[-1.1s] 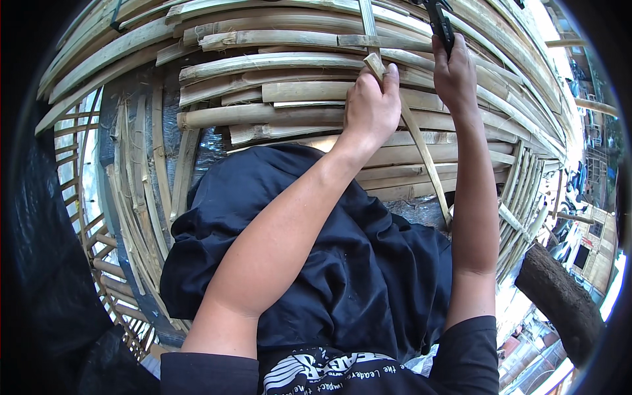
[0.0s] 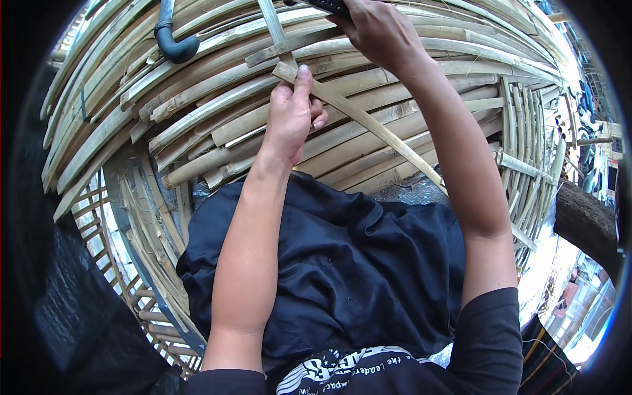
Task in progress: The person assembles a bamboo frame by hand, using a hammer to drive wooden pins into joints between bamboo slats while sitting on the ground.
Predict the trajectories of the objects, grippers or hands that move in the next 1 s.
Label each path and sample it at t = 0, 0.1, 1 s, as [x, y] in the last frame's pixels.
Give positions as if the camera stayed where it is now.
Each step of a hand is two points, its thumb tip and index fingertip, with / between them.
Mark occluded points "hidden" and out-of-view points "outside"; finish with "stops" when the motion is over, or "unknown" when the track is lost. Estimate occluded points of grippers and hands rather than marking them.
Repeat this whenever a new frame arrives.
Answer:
bamboo slat frame: [341, 104] [347, 104] [374, 102]
black-handled hammer: [331, 6] [352, 7] outside
left hand: [306, 65]/[312, 87] [318, 64]/[323, 85] [358, 62]/[350, 91]
right hand: [336, 11]/[353, 9] [348, 8]/[364, 5] [377, 6]/[394, 2]

